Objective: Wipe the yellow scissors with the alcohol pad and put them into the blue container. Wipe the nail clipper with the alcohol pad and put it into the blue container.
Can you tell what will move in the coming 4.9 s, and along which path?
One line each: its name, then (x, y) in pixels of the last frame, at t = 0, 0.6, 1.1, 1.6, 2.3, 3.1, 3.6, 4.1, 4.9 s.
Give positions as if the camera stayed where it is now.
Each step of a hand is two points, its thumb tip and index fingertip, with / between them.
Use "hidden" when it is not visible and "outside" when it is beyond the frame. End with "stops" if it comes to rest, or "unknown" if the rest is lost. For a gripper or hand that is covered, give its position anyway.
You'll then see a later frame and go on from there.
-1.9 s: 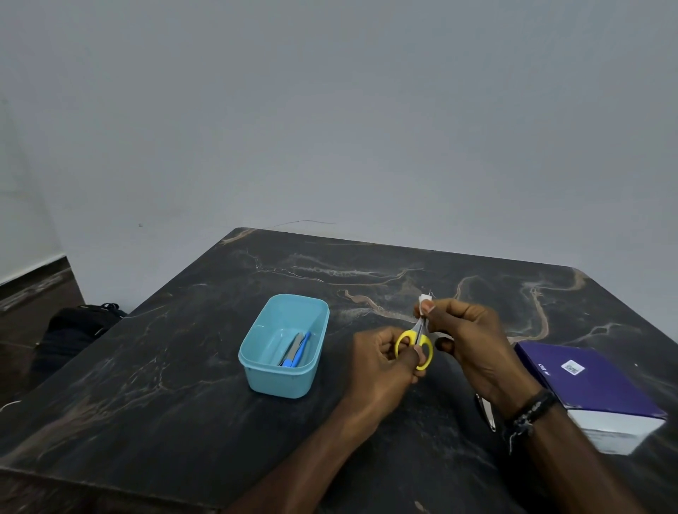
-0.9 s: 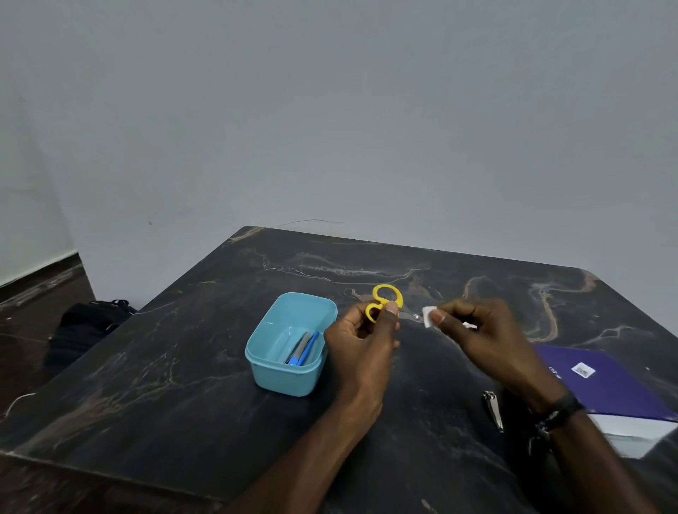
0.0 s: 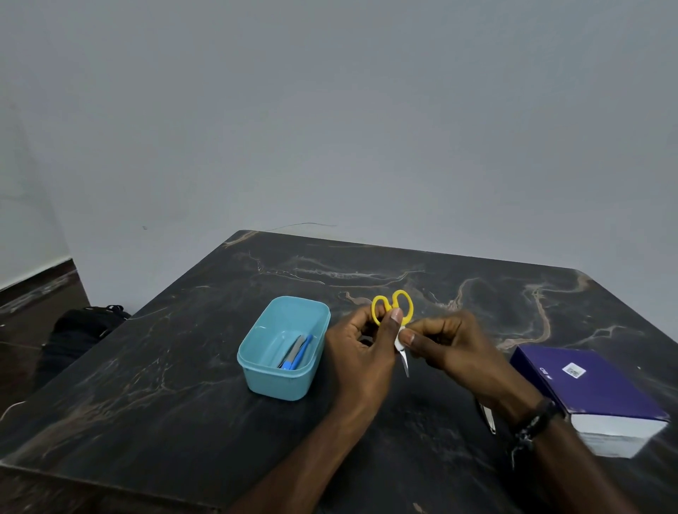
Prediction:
yellow-handled scissors: (396, 323) (341, 263) (301, 312) (304, 350) (294, 348) stops
white alcohol pad: (400, 340) (395, 356) (444, 288) (473, 279) (492, 278) (453, 296) (407, 317) (432, 322) (431, 314)
metal nail clipper: (488, 418) (488, 418) (488, 418) (488, 418) (455, 380) (418, 340) (394, 333) (417, 335) (410, 325)
left hand: (398, 307)/(401, 313) (341, 235)/(353, 246) (308, 306)/(289, 302) (308, 310)/(293, 308) (491, 375)/(490, 374) (435, 319)/(428, 325) (405, 297)/(407, 310) (418, 325)/(430, 323) (416, 321)/(425, 302)
right hand: (404, 333)/(394, 340) (395, 350)/(397, 368) (446, 292)/(446, 278) (486, 277)/(475, 271) (509, 273)/(500, 263) (459, 293)/(457, 281) (414, 319)/(409, 330) (433, 308)/(425, 317) (434, 314)/(433, 301)

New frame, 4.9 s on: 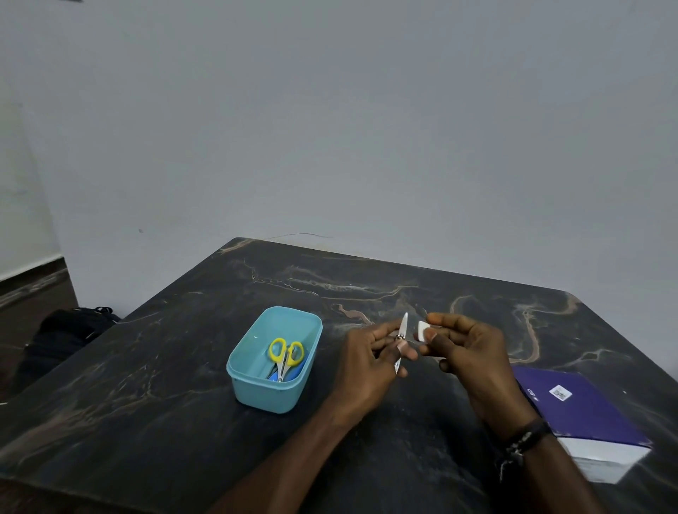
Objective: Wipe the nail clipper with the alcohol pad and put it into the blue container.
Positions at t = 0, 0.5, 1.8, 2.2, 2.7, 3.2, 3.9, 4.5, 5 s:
left hand: (407, 338)/(417, 319) (413, 344)/(426, 320) (413, 348)/(419, 324) (411, 345)/(418, 347) (409, 346)/(416, 347) (412, 346)/(417, 348) (412, 348)/(415, 348) (413, 346)/(417, 343) (415, 354)/(418, 338)
right hand: (426, 331)/(425, 318) (424, 334)/(419, 324) (414, 333)/(428, 307) (410, 330)/(427, 300) (410, 340)/(413, 325) (412, 340)/(407, 334) (415, 328)/(414, 324) (416, 328)/(414, 322) (411, 336)/(409, 333)

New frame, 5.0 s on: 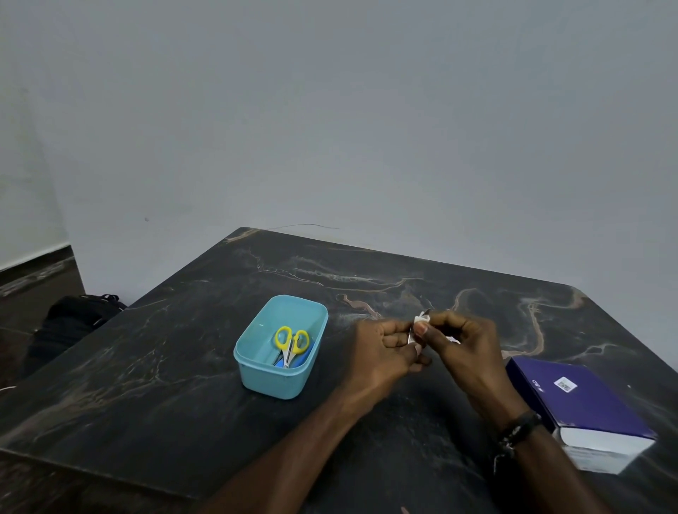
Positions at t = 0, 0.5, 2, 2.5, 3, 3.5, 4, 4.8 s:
white alcohol pad: (421, 320) (418, 324) (408, 337) (419, 322) (421, 320) (415, 322) (416, 329) (430, 321)
metal nail clipper: (413, 336) (409, 335) (406, 312) (410, 315) (414, 317) (418, 318) (419, 326) (430, 339)
left hand: (419, 344)/(423, 329) (415, 344)/(423, 332) (409, 325)/(402, 306) (404, 331)/(402, 310) (404, 332)/(408, 312) (405, 334)/(413, 314) (409, 344)/(409, 303) (421, 355)/(428, 313)
right hand: (416, 326)/(414, 323) (414, 328)/(413, 325) (404, 344)/(399, 346) (425, 321)/(413, 321) (426, 321)/(412, 323) (420, 322)/(409, 329) (417, 323)/(412, 337) (432, 317)/(427, 328)

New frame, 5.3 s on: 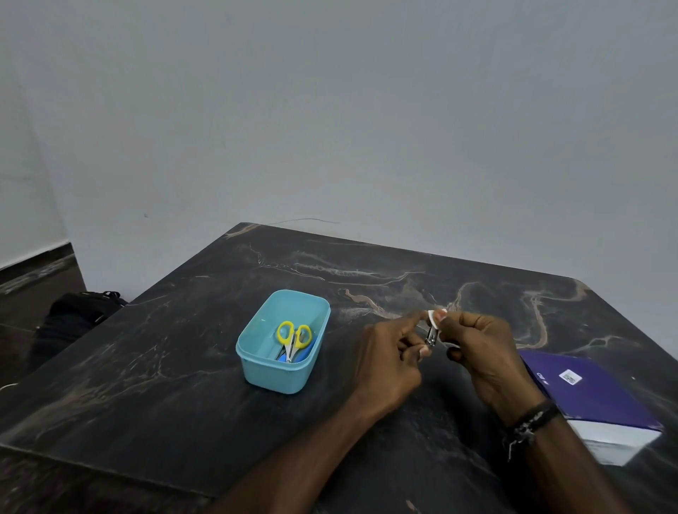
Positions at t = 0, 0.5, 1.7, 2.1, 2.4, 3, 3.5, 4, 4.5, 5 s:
white alcohol pad: (433, 318) (435, 317) (409, 321) (424, 309) (413, 322) (420, 325) (418, 335) (410, 335) (404, 349) (405, 339)
metal nail clipper: (432, 334) (434, 334) (400, 305) (415, 308) (410, 303) (405, 320) (409, 327) (403, 317) (407, 324) (408, 320)
left hand: (423, 348)/(435, 307) (425, 347)/(430, 306) (399, 306)/(386, 292) (414, 317)/(399, 305) (409, 310)/(393, 298) (395, 311)/(391, 282) (410, 312)/(400, 293) stops
right hand: (434, 313)/(429, 325) (435, 314)/(430, 325) (415, 321)/(411, 323) (425, 312)/(419, 318) (414, 323)/(410, 334) (425, 324)/(413, 330) (416, 331)/(407, 339) (412, 330)/(406, 341) (404, 340)/(398, 354) (408, 330)/(394, 346)

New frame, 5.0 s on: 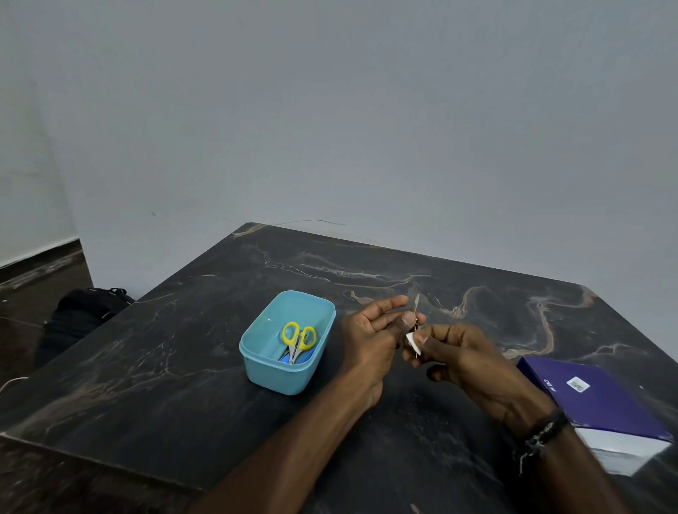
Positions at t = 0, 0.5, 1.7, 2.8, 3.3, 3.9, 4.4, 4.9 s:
white alcohol pad: (412, 342) (415, 335) (413, 340) (420, 335) (429, 318) (418, 335) stops
metal nail clipper: (415, 323) (415, 319) (414, 327) (407, 322) (412, 325) (408, 331) (415, 335) (414, 344)
left hand: (414, 318)/(411, 300) (416, 320)/(411, 300) (416, 308)/(422, 321) (396, 304)/(402, 308) (406, 305)/(408, 311) (408, 305)/(414, 316) (416, 312)/(423, 324) (421, 313)/(423, 326)
right hand: (415, 334)/(401, 349) (418, 329)/(404, 342) (413, 333)/(404, 346) (419, 335)/(415, 345) (430, 325)/(429, 329) (421, 335)/(417, 344) (427, 338)/(415, 337) (425, 340)/(414, 327)

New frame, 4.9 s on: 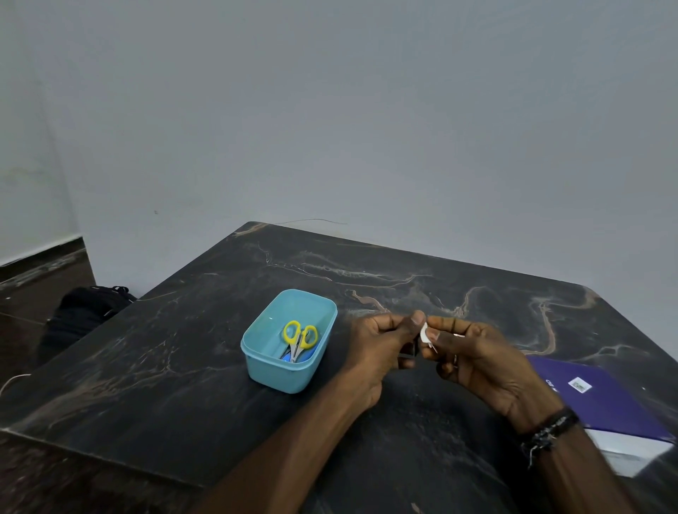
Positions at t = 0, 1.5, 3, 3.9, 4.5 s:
white alcohol pad: (425, 334) (423, 334) (418, 337) (415, 344) (418, 349)
metal nail clipper: (415, 343) (398, 326) (412, 337) (412, 331) (407, 329)
left hand: (422, 312)/(425, 325) (394, 313)/(394, 314) (410, 320)/(416, 310) (416, 316)/(416, 313) (405, 305)/(398, 303)
right hand: (426, 339)/(416, 326) (425, 335)/(423, 311) (420, 337)/(409, 339) (414, 343)/(405, 335) (417, 344)/(419, 335)

